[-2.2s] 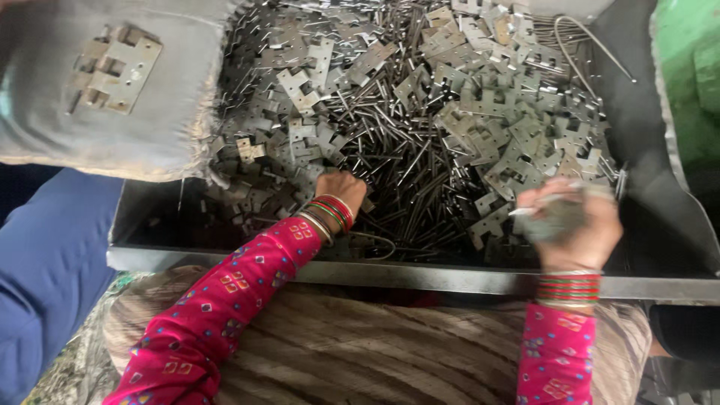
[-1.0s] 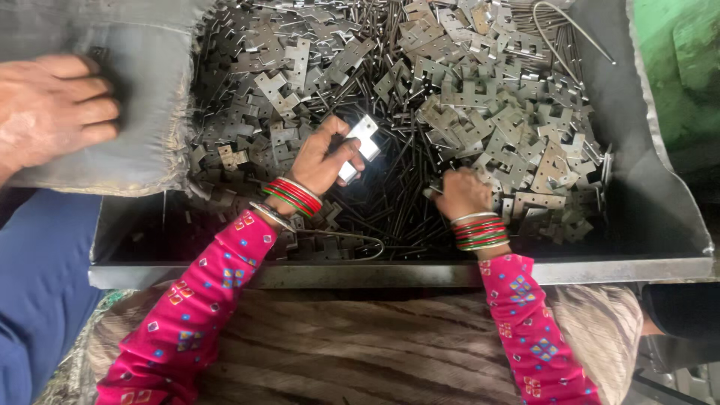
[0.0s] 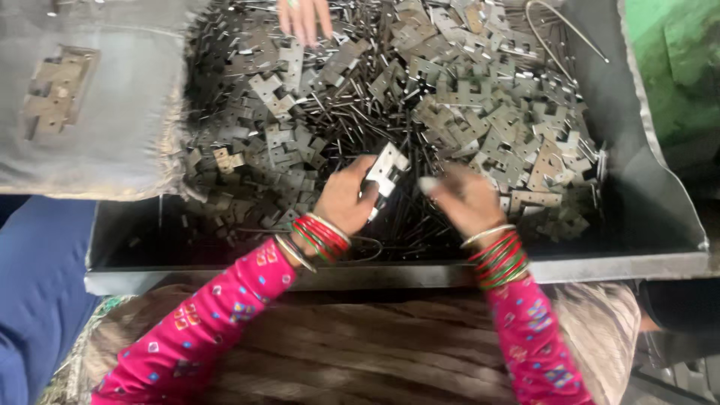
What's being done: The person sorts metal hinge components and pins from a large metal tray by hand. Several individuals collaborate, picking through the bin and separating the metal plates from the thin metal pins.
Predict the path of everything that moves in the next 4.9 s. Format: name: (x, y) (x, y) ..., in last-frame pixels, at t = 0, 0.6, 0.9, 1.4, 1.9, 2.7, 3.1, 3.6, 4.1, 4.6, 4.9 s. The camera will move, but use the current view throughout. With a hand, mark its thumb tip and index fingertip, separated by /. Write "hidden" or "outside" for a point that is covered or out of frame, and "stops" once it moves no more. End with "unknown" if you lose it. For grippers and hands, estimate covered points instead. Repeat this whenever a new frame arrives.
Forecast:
steel hinge leaf: (378, 178) (230, 147) (145, 130) outside outside outside hidden hidden hidden hidden hidden
steel hinge leaf: (390, 180) (236, 147) (150, 129) outside outside outside hidden hidden hidden hidden hidden
steel hinge leaf: hidden hidden (534, 191) (585, 184) (412, 202) (397, 205) (274, 66) (184, 76) (92, 85) outside outside
steel hinge leaf: hidden hidden hidden hidden hidden hidden hidden hidden (521, 187) (443, 173) (454, 180)
left hand: (375, 186)/(381, 162) (40, 62)/(48, 70) (73, 52)/(54, 44) (306, 166)/(305, 168) (320, 176)/(304, 167) (396, 215)/(392, 181) (270, 113)/(270, 85) outside (318, 159)/(309, 158) (288, 153)/(289, 147) (315, 137)/(309, 131)
right hand: (438, 189)/(447, 174) (529, 179)/(538, 171) (531, 186)/(528, 186) (577, 209)/(568, 191) (415, 210)/(419, 196) (416, 194)/(400, 189) (465, 183)/(488, 176) (470, 184)/(493, 174) (562, 183)/(530, 166) (430, 175)/(435, 170) (409, 179)/(397, 168)

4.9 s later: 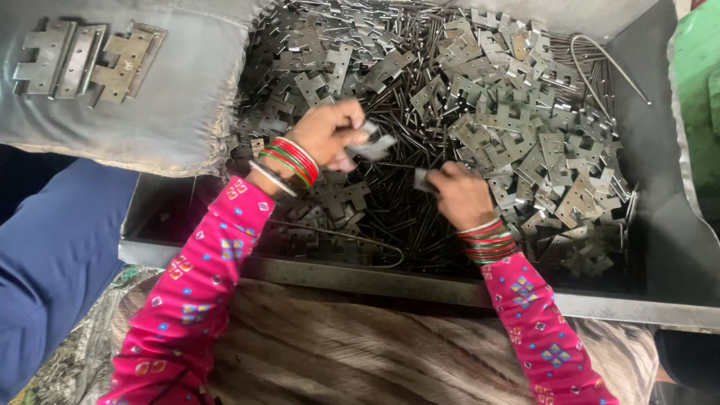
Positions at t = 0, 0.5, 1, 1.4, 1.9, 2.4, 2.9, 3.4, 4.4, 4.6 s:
steel hinge leaf: (499, 200) (517, 214) (396, 120) (82, 63) (129, 60) (129, 60) (129, 60) (129, 60) hidden hidden
steel hinge leaf: (371, 142) (377, 117) (392, 123) (77, 64) (125, 60) (125, 60) (125, 60) (125, 60) hidden hidden
steel hinge leaf: hidden hidden hidden hidden (546, 218) (484, 168) (528, 162) (440, 188) (161, 61) (161, 61)
steel hinge leaf: hidden hidden hidden hidden hidden (347, 133) (369, 127) (433, 185) (156, 61) (156, 61)
steel hinge leaf: hidden hidden hidden hidden hidden hidden hidden hidden (482, 162) (514, 167)
left hand: (361, 140)/(354, 133) (371, 126)/(372, 101) (363, 150)/(377, 119) (137, 43)/(126, 30) (344, 159)/(345, 156) (357, 149)/(346, 143) (373, 128)/(381, 125) (422, 205)/(429, 177) (273, 89)/(265, 77) (339, 148)/(336, 147)
right hand: (442, 193)/(432, 180) (525, 189)/(517, 184) (465, 188)/(475, 168) (491, 171)/(499, 152) (594, 193)/(579, 187) (469, 164)/(469, 162) (510, 159)/(505, 156) (448, 190)/(434, 185) (513, 172)/(515, 171) (561, 183)/(560, 177)

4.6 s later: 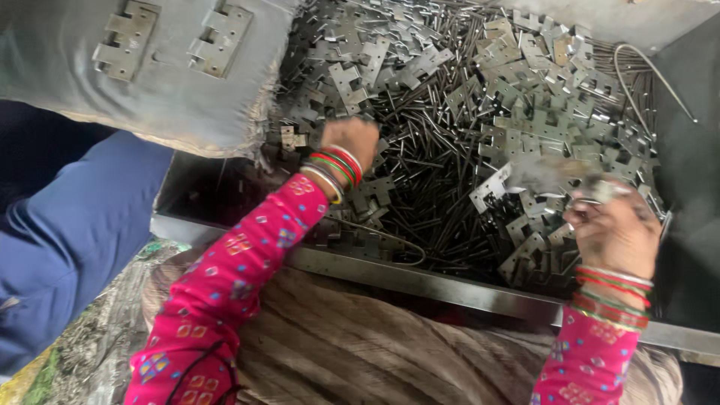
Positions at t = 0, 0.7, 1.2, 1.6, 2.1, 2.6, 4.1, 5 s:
steel hinge leaf: (551, 175) (450, 159) (505, 200) (422, 122) (167, 61) (184, 31) (184, 31) hidden
steel hinge leaf: hidden (398, 131) (398, 135) (417, 122) (163, 61) (178, 31) (178, 31) hidden
steel hinge leaf: hidden hidden hidden hidden hidden (607, 233) (507, 218) (235, 13)
steel hinge leaf: hidden hidden hidden hidden hidden hidden (418, 169) (231, 14)
left hand: (371, 143)/(368, 141) (391, 129)/(389, 126) (397, 115)/(403, 113) (400, 145)/(398, 138) (236, 24)/(231, 12) (375, 163)/(374, 162) (416, 140)/(417, 148) (241, 38)/(233, 14)
right hand: (602, 195)/(602, 189) (450, 170)/(462, 162) (514, 180)/(502, 176) (484, 194)/(485, 177) (496, 177)/(526, 178) (622, 219)/(604, 214) (518, 197)/(502, 186) (497, 176)/(509, 179)

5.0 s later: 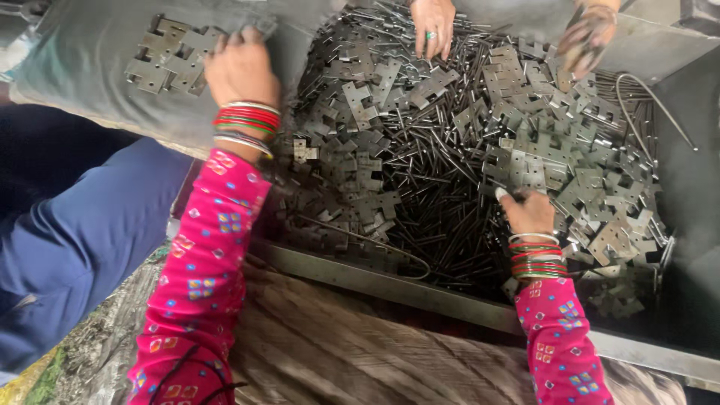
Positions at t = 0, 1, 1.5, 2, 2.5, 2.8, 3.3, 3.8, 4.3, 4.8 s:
steel hinge leaf: (257, 27) (243, 54) (243, 54) hidden hidden hidden hidden hidden hidden hidden
steel hinge leaf: (252, 27) (238, 53) (238, 53) hidden hidden hidden hidden hidden hidden hidden
steel hinge leaf: hidden hidden (423, 155) (429, 172) (422, 183) (433, 193) (371, 78) (252, 68) (252, 68) hidden
steel hinge leaf: hidden (532, 213) (517, 199) (501, 249) (432, 188) (441, 197) (378, 80) (257, 69) (257, 69) hidden
steel hinge leaf: hidden hidden hidden hidden hidden hidden hidden (585, 250) (510, 229) (512, 229)
left hand: (262, 50)/(256, 28) (371, 182)/(366, 167) (407, 135)/(405, 126) (419, 171)/(424, 161) (413, 183)/(414, 171) (425, 191)/(430, 180) (338, 107)/(345, 86) (376, 139)/(377, 125) (377, 207)/(378, 198) (405, 151)/(403, 140)
right hand: (502, 192)/(514, 195) (522, 205)/(516, 209) (496, 202)/(509, 198) (515, 227)/(502, 218) (514, 193)/(538, 193) (525, 193)/(546, 193) (554, 236)/(568, 242) (592, 260)/(592, 245) (487, 230)/(485, 220) (411, 240)/(419, 231)

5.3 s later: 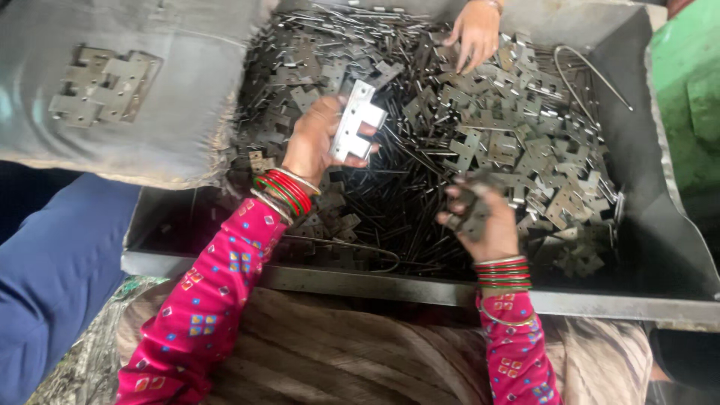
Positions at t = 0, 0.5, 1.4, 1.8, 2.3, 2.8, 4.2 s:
steel hinge leaf: (469, 209) (410, 190) (145, 85) (145, 85) (145, 85) (145, 85) hidden
steel hinge leaf: (357, 121) (401, 186) (139, 85) (139, 85) (139, 85) (139, 85) hidden
steel hinge leaf: hidden hidden (511, 198) (545, 210) (366, 222) (398, 210) (176, 50)
left hand: (331, 112)/(356, 107) (392, 190)/(399, 174) (287, 110)/(280, 95) (351, 214)/(350, 210) (338, 197)/(332, 185) (345, 214)/(340, 205) (175, 68)/(162, 43)
right hand: (493, 181)/(467, 180) (472, 203)/(483, 195) (541, 187)/(543, 184) (593, 197)/(544, 184) (374, 230)/(379, 223) (391, 225)/(404, 214) (504, 198)/(526, 191)

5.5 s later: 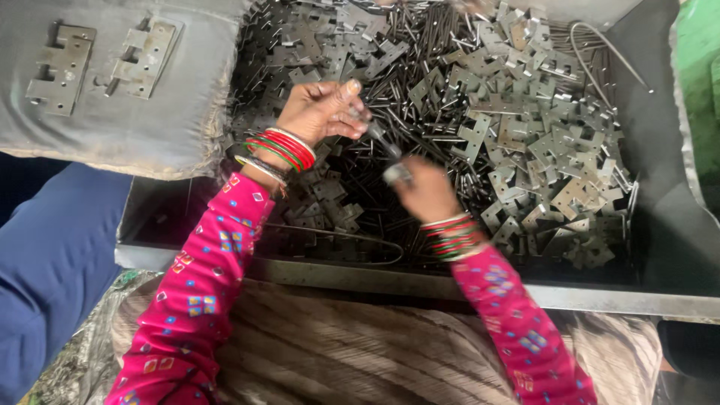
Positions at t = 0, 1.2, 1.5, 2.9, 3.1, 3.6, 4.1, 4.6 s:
steel hinge leaf: (366, 121) (161, 10) (133, 71) (133, 71) (133, 71) hidden hidden hidden
steel hinge leaf: hidden hidden hidden (375, 190) (383, 183) (394, 143) (419, 210) (295, 33)
steel hinge leaf: hidden hidden hidden (450, 201) (445, 201) (483, 194) (426, 211) (300, 33)
left hand: (351, 91)/(356, 104) (153, 53)/(146, 17) (268, 88)/(258, 55) (362, 193)/(359, 174) (373, 186)/(370, 169) (389, 145)/(388, 138) (422, 222)/(421, 191) (257, 86)/(263, 60)
right hand: (396, 178)/(400, 169) (532, 180)/(571, 179) (522, 169)/(539, 161) (433, 212)/(435, 204) (432, 218)/(437, 204) (468, 202)/(464, 197) (438, 201)/(426, 190) (492, 231)/(509, 221)

